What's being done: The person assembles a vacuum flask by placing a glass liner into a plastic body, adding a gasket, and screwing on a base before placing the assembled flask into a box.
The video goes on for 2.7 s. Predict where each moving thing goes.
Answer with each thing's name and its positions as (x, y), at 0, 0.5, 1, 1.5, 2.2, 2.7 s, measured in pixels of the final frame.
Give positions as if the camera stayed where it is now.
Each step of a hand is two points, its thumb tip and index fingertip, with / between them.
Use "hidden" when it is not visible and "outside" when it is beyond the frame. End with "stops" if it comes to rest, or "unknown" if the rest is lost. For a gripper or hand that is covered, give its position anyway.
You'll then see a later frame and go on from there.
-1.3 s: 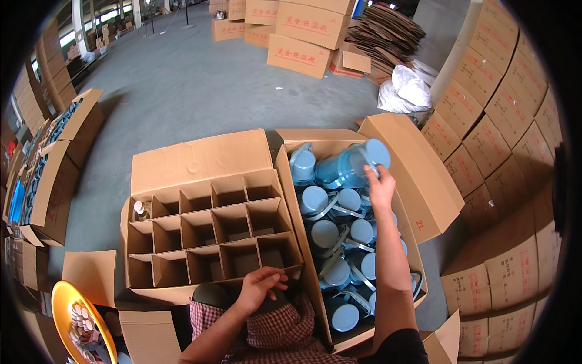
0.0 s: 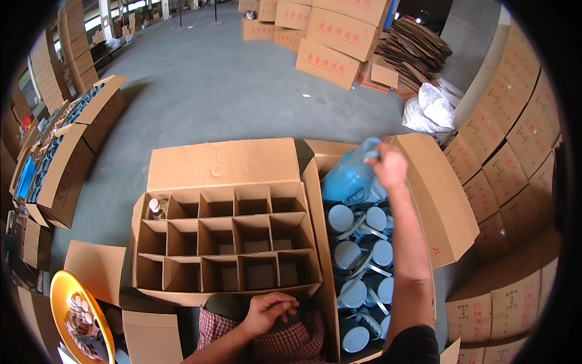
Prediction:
blue plastic flask body: (351, 173) (248, 261) (248, 303) (245, 307) (204, 303) (204, 303)
round grey flask base: hidden (173, 204) (233, 253) (147, 315) (111, 250) (124, 243)
left hand: (285, 303)/(293, 300) (204, 255)/(226, 245) (211, 301)/(226, 301) (205, 302)/(213, 302) (106, 254)/(102, 250) (115, 246)/(113, 240)
right hand: (367, 161)/(377, 155) (319, 362)/(329, 361) (231, 352)/(223, 314) (149, 325)/(153, 275) (145, 234)/(142, 233) (164, 216)/(157, 207)

